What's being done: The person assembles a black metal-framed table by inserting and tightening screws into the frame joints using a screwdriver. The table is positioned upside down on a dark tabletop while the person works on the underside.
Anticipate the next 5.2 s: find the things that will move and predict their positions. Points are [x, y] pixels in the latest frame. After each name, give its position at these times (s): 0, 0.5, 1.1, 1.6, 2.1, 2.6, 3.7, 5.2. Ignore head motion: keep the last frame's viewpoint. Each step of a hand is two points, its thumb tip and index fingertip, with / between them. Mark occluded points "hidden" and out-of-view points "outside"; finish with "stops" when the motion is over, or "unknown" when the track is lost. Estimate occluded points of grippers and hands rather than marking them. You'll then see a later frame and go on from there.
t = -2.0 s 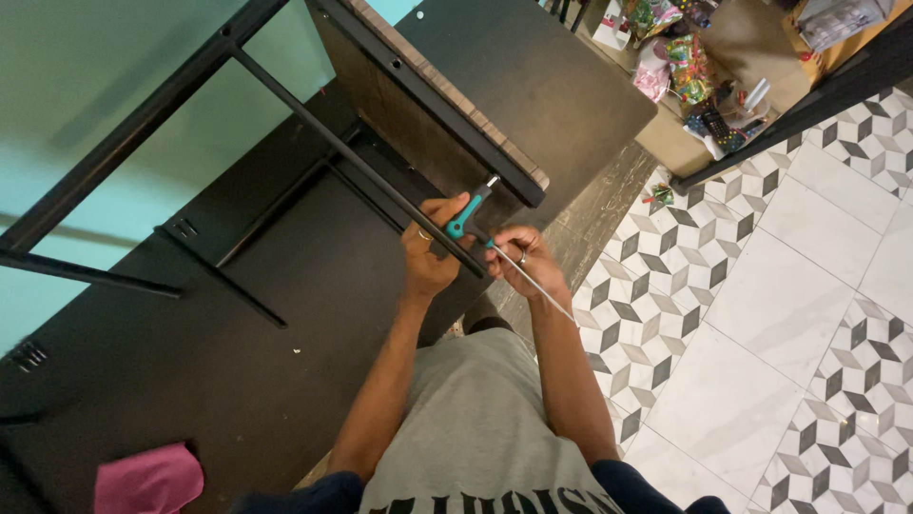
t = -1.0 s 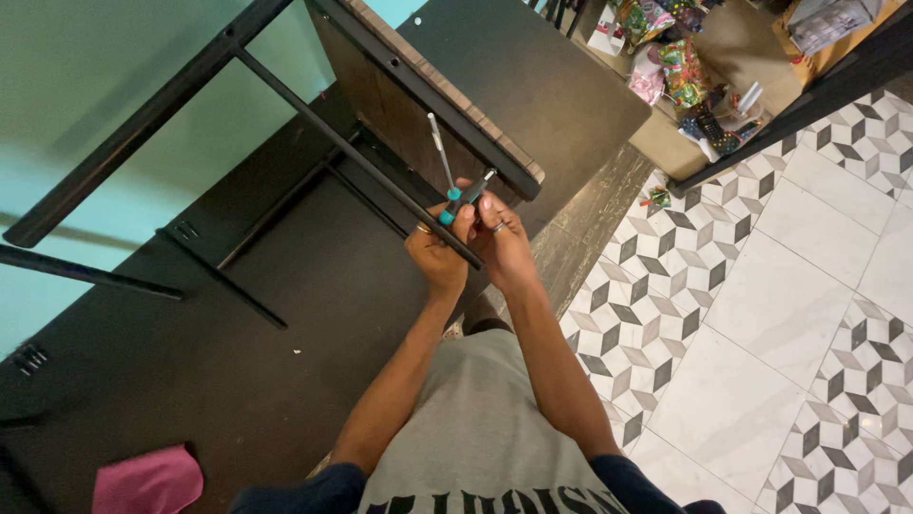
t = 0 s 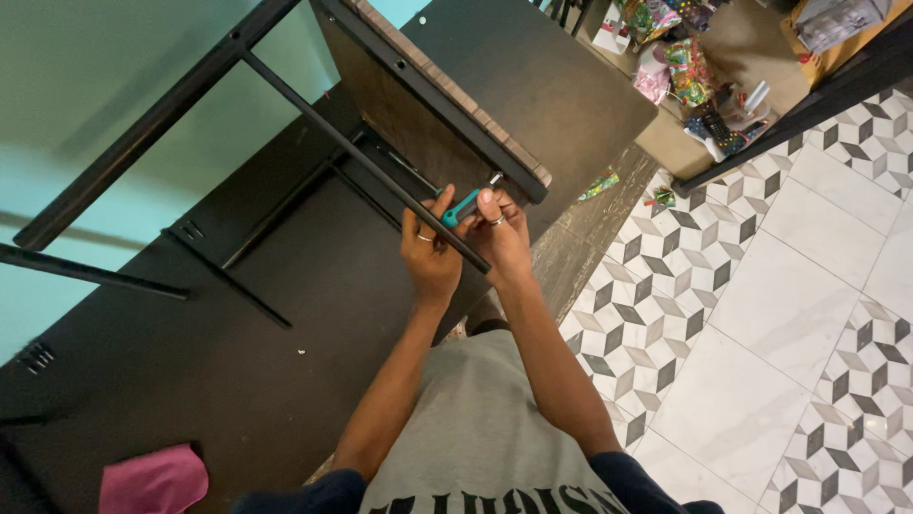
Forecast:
teal and black T-handle hex screwdriver: [456, 210] [463, 220] [469, 225] [473, 222] [474, 216] [462, 205] [465, 210] [477, 217]
left hand: [468, 218]/[447, 192] [466, 216]/[453, 237] [473, 226]/[456, 194] [473, 229]/[456, 196] [475, 223]/[457, 196] [470, 218]/[461, 213] [472, 221]/[462, 221] [474, 225]/[470, 236]
right hand: [489, 194]/[483, 209] [478, 228]/[473, 218] [484, 248]/[488, 233] [481, 245]/[492, 228] [484, 236]/[494, 216] [502, 187]/[478, 171] [489, 200]/[478, 186] [502, 213]/[488, 175]

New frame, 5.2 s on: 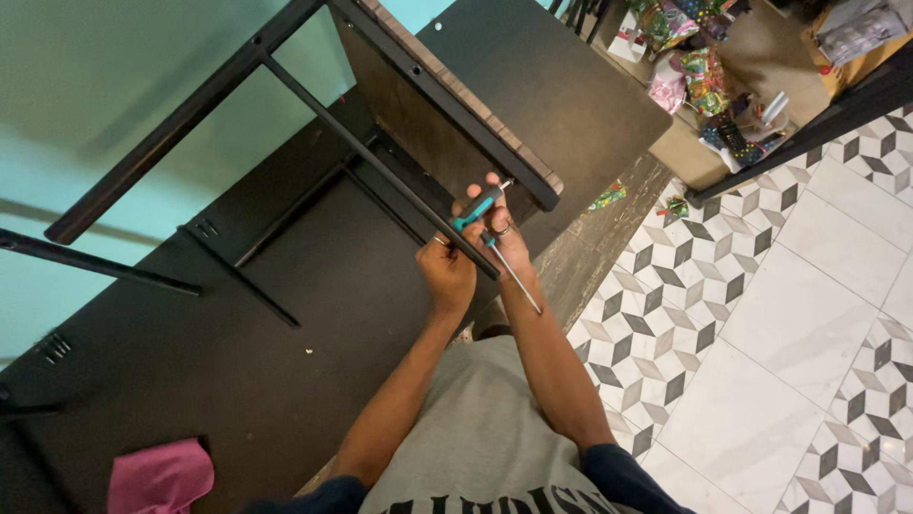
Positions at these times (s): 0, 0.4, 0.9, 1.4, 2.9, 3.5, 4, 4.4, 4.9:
teal and black T-handle hex screwdriver: [478, 221] [475, 220] [485, 222] [483, 205] [466, 213] [470, 205] [476, 231] [479, 230] [457, 208]
left hand: [475, 228]/[470, 240] [455, 239]/[449, 233] [484, 258]/[489, 235] [507, 278]/[511, 257] [492, 227]/[474, 194] [482, 213]/[470, 192] [479, 205]/[474, 199] [474, 232]/[472, 196] [476, 217]/[456, 213]
right hand: [503, 217]/[489, 180] [490, 205]/[481, 184] [495, 203]/[480, 188] [494, 209]/[481, 195] [489, 204]/[477, 193] [483, 231]/[470, 223] [499, 263]/[483, 249] [506, 246]/[493, 254] [507, 217]/[522, 196]

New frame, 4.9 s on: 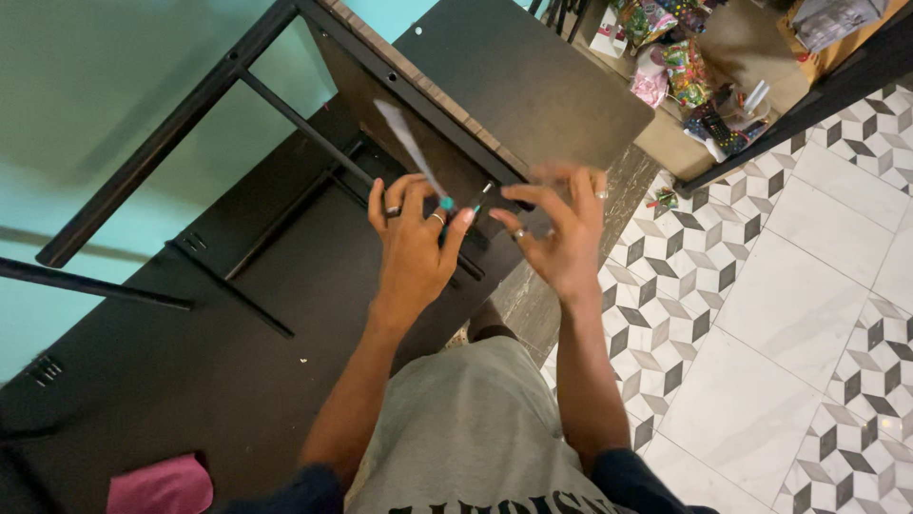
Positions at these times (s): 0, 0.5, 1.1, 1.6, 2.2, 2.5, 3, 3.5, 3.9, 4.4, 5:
teal and black T-handle hex screwdriver: [451, 210] [435, 205] [444, 215] [454, 213] [473, 231] [472, 231] [441, 213] [451, 217] [460, 231] [472, 236] [447, 211]
left hand: [470, 218]/[451, 216] [456, 203]/[427, 220] [464, 221]/[431, 219] [461, 211]/[439, 220] [479, 230]/[453, 207] [489, 253]/[455, 212] [438, 202]/[426, 215] [464, 224]/[439, 223] [479, 247]/[447, 213] [470, 257]/[472, 229] [452, 214]/[431, 194]
right hand: [500, 217]/[513, 195] [484, 190]/[480, 176] [487, 191]/[480, 175] [488, 188]/[482, 173] [487, 197]/[480, 178] [488, 191]/[482, 177] [489, 193]/[481, 178] [486, 190]/[481, 176] [484, 194]/[481, 179] [493, 197]/[476, 178] [485, 192]/[481, 175]

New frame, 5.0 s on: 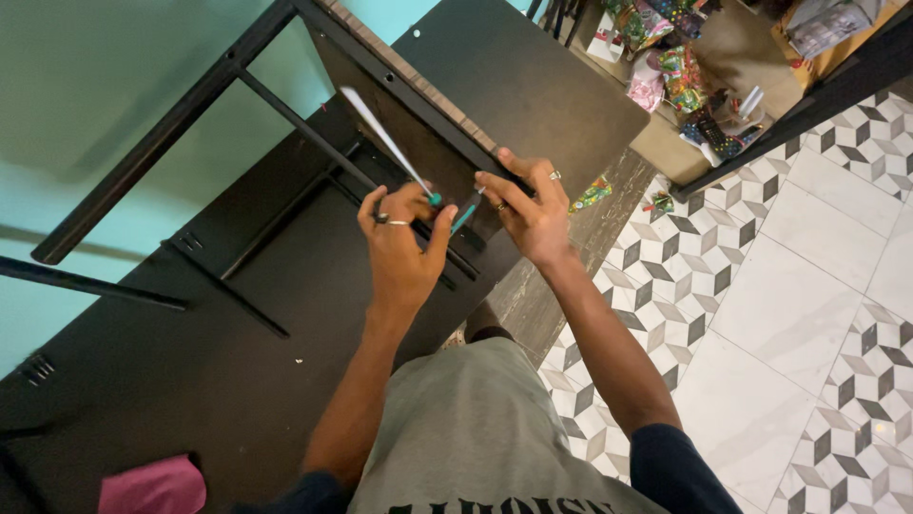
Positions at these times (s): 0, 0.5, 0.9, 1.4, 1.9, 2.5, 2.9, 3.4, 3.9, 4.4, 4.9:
teal and black T-handle hex screwdriver: [447, 210] [452, 220] [470, 234] [469, 234] [453, 215] [456, 217] [474, 231] [475, 232] [479, 232] [447, 203] [457, 212]
left hand: [452, 213]/[430, 193] [473, 233]/[445, 212] [464, 217]/[458, 208] [496, 264]/[457, 215] [456, 209]/[443, 214] [474, 234]/[440, 207] [459, 204]/[458, 206] [494, 251]/[469, 209] [496, 254]/[469, 198] [451, 190]/[431, 201] [479, 226]/[450, 204]

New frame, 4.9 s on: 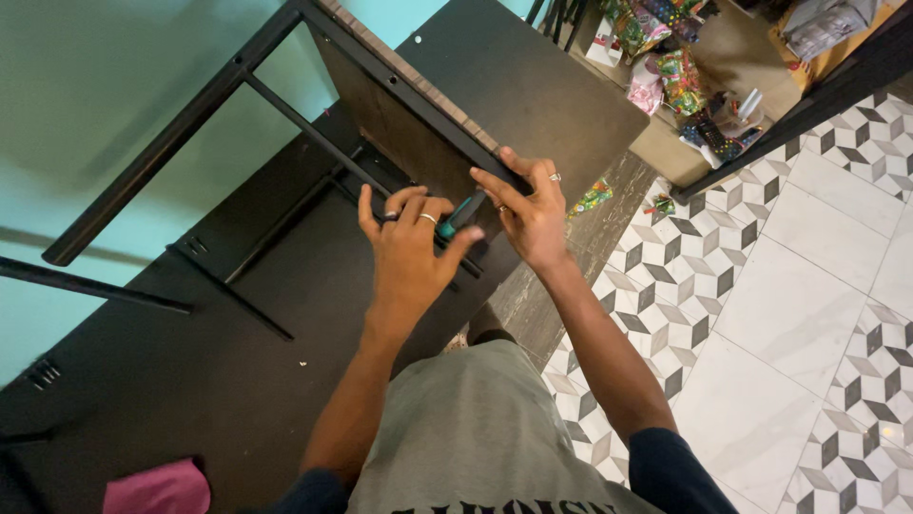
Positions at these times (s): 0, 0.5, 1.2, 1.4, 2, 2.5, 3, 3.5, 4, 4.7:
teal and black T-handle hex screwdriver: [456, 220] [469, 236] [466, 233] [467, 233] [467, 227] [462, 212] [453, 208] [447, 205] [444, 212] [461, 230]
left hand: [479, 233]/[449, 212] [463, 218]/[459, 211] [472, 237]/[453, 211] [473, 238]/[453, 210] [469, 229]/[448, 214] [453, 211]/[441, 215] [420, 208]/[405, 202] [466, 221]/[453, 195] [462, 215]/[451, 215] [477, 239]/[442, 199]

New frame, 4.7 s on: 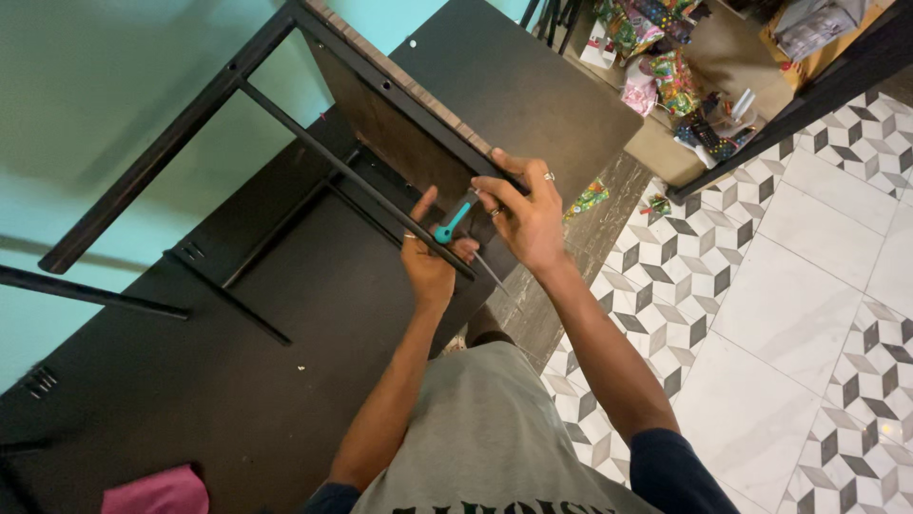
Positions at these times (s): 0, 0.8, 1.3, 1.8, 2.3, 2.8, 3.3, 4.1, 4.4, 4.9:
teal and black T-handle hex screwdriver: [459, 231] [449, 225] [433, 216] [446, 223] [456, 236] [461, 239] [431, 210] [443, 216] [448, 221] [466, 237]
left hand: [475, 240]/[440, 200] [462, 229]/[452, 202] [465, 235]/[440, 203] [454, 234]/[426, 218] [457, 246]/[440, 215] [465, 243]/[455, 205] [468, 222]/[447, 214] [456, 231]/[426, 222] [456, 231]/[440, 243] [471, 245]/[434, 212]

